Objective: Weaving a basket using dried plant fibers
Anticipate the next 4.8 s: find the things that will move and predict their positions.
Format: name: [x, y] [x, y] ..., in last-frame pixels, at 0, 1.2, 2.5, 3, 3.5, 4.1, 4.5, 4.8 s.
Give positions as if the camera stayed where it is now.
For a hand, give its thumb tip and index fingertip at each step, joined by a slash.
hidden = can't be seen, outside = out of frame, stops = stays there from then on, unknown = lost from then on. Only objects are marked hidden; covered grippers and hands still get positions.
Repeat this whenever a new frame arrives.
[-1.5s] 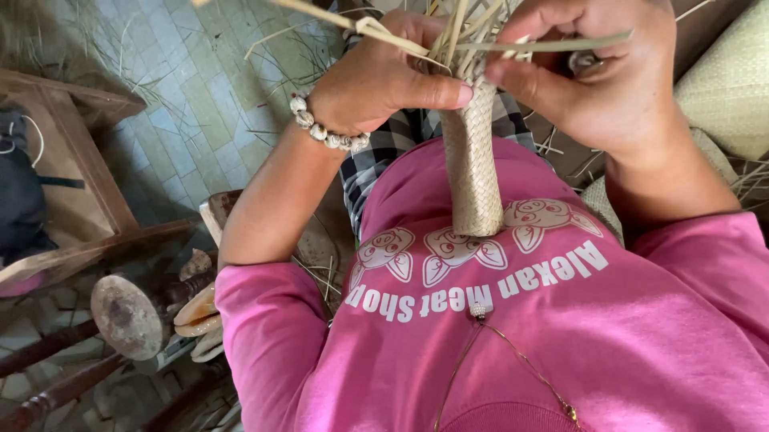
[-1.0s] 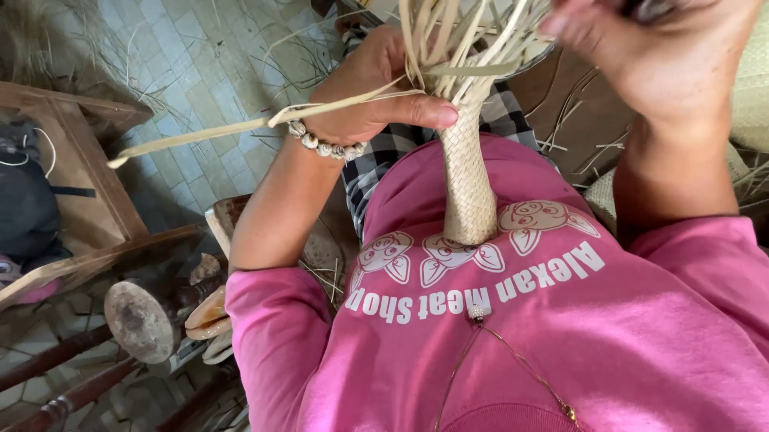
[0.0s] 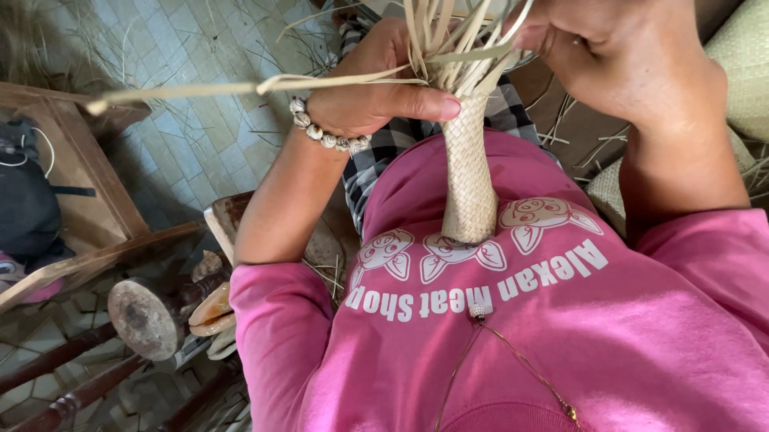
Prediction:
unfinished woven straw basket: [469, 156] [502, 91] [499, 90] [452, 76] [462, 48] [472, 58] [474, 75] [467, 99]
left hand: [460, 112]/[460, 86] outside [533, 8]/outside outside outside [480, 35]/[480, 19] [492, 52]/[490, 39] [490, 68]/[488, 58]
right hand: [536, 13]/[519, 31] outside [543, 18]/[564, 7] [518, 30]/outside [490, 54]/[527, 68] [498, 54]/[523, 40] [505, 59]/[503, 54] [511, 67]/[508, 72]

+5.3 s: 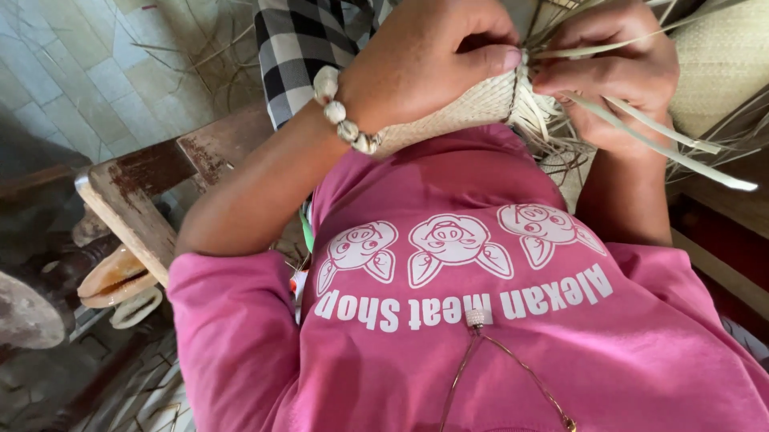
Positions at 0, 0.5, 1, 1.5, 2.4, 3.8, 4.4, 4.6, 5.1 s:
unfinished woven straw basket: [466, 106] [473, 113] [477, 106] [463, 100] [471, 118] [464, 120] [441, 124] [430, 134] [409, 150]
small purple-handled weaving tool: hidden hidden [646, 26] hidden hidden [495, 96] [492, 107] [481, 125] [453, 139]
left hand: [516, 56]/[504, 61] [511, 53]/[501, 60] [514, 56]/[502, 47] [501, 29]/[496, 24] [484, 90]/[476, 87] [476, 92]/[469, 92] [448, 94]/[447, 86] [443, 102]/[442, 95] [438, 114]/[434, 102]
right hand: [547, 77]/[536, 80] [537, 70]/[529, 68] [568, 20]/[612, 20] [550, 207]/[514, 167] [512, 106]/[514, 105] [503, 87]/[502, 109] [495, 110]/[502, 99] [481, 123]/[488, 121] [462, 134]/[461, 134]

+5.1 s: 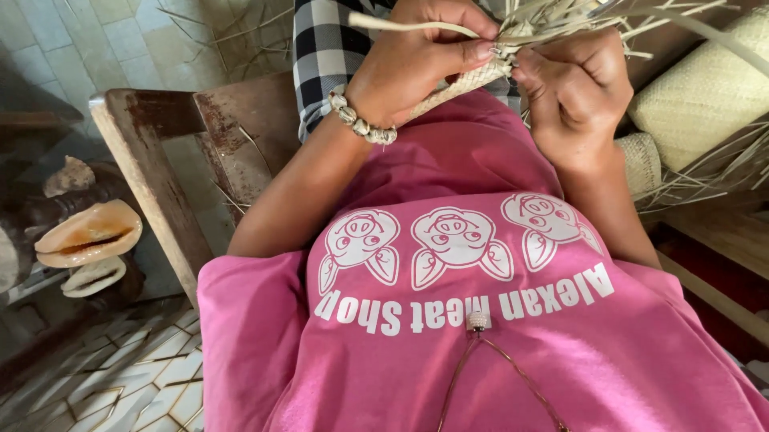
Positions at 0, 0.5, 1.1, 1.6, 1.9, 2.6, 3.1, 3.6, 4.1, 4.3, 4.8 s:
unfinished woven straw basket: [466, 82] [449, 87] [496, 65] [506, 58] [511, 54] [504, 58] [505, 40] [496, 65] [491, 68] [492, 74] [497, 75]
small purple-handled weaving tool: [514, 67] [525, 63] [538, 58] [543, 66] [544, 66] [527, 72] [573, 92] [562, 86] hidden hidden hidden
left hand: [496, 53]/[496, 40] [541, 59]/[537, 63] [488, 57]/[485, 57] [507, 57]/[496, 60] [507, 61]/[500, 68] [495, 55]/[488, 62] [531, 58]/[482, 16] [499, 52]/[496, 31] [496, 50]/[495, 33] [516, 42]/[486, 49] [503, 62]/[498, 48]
right hand: [523, 62]/[522, 63] [536, 56]/[540, 48] [536, 59]/[544, 46] [517, 58]/[543, 56] [519, 58]/[541, 54] [510, 74]/[529, 63] [537, 49]/[544, 42] [542, 41]/[539, 26] [542, 50]/[530, 23] [531, 44]/[530, 37] [544, 74]/[521, 40]

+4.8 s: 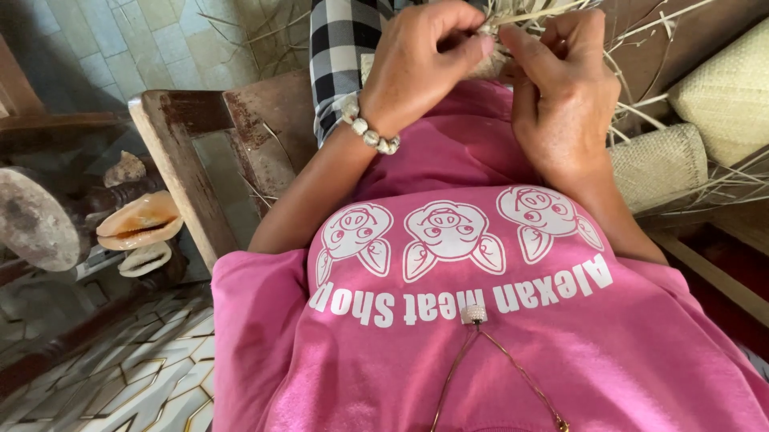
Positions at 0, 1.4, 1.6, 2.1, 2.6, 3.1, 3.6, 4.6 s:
unfinished woven straw basket: [485, 65] [485, 39] [480, 36] [471, 43] [466, 55] [469, 41] [496, 47] [434, 60]
small purple-handled weaving tool: hidden [575, 41] [592, 40] [554, 43] [536, 53] [560, 33] [677, 16] outside
left hand: [492, 51]/[488, 37] [484, 25]/outside [476, 11]/[455, 30] [468, 2]/outside [463, 11]/[472, 2] [484, 9]/outside outside [441, 12]/outside
right hand: [535, 62]/[507, 28] [556, 13]/[548, 34] [570, 13]/[567, 37] [508, 21]/[518, 19] [487, 38]/[499, 46] [511, 13]/[532, 8] outside outside

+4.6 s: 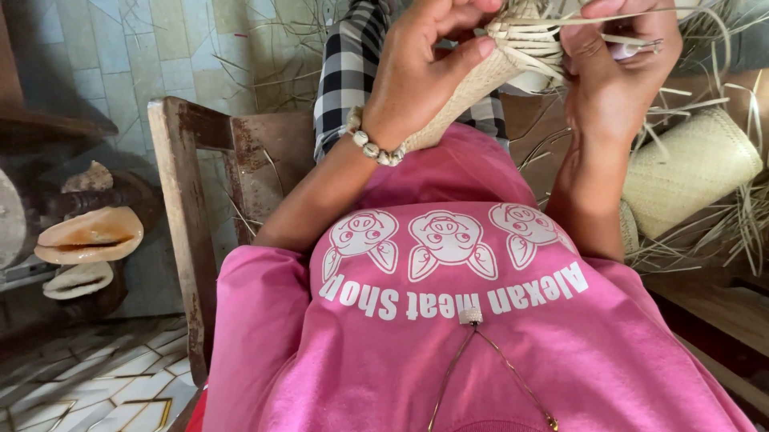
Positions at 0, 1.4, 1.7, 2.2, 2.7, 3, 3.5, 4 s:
unfinished woven straw basket: [478, 79] [463, 78] [450, 80] [458, 79] [450, 81] [465, 78] [488, 81] [500, 71]
small purple-handled weaving tool: [625, 49] [566, 64] [620, 39] [603, 61] [624, 48] [646, 103] [623, 48] [623, 62]
left hand: [492, 44]/[491, 8] [478, 39]/[460, 52] [460, 25]/[455, 40] [460, 25]/[448, 34] [462, 19]/[452, 32] [477, 1]/[469, 21] [488, 39]/outside [496, 22]/[555, 8]
right hand: [566, 12]/[596, 21] [534, 42]/[539, 51] [570, 13]/outside [530, 21]/[540, 26] [561, 7]/[581, 24] [586, 43]/[587, 45] [575, 29]/[575, 22] [573, 59]/[580, 40]

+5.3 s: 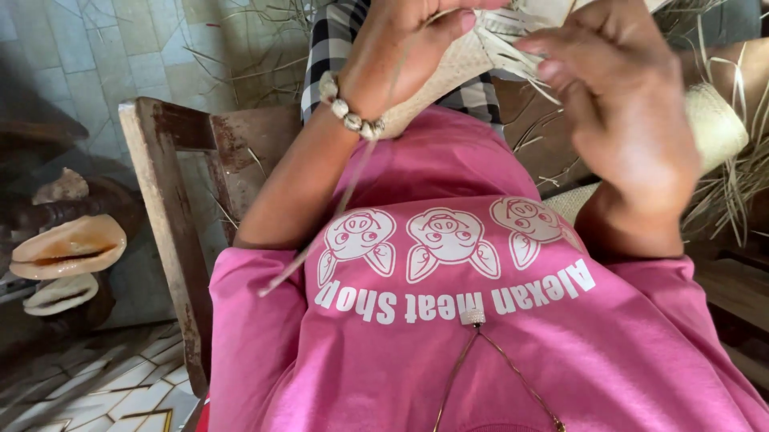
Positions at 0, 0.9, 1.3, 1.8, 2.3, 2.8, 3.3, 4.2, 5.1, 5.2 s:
unfinished woven straw basket: [454, 70] [465, 66] [470, 57] [446, 71] [441, 81] [435, 91] [437, 92] [493, 31] [454, 26] [442, 25]
right hand: [559, 53]/[530, 41] [513, 45]/[498, 44] [507, 50]/[489, 40] [506, 24]/[512, 24] [502, 32]/[505, 36] [508, 39]/[506, 41] [525, 36]/[514, 40] [527, 22]/[519, 10] [515, 32]/[535, 25] [514, 33]/[528, 27]

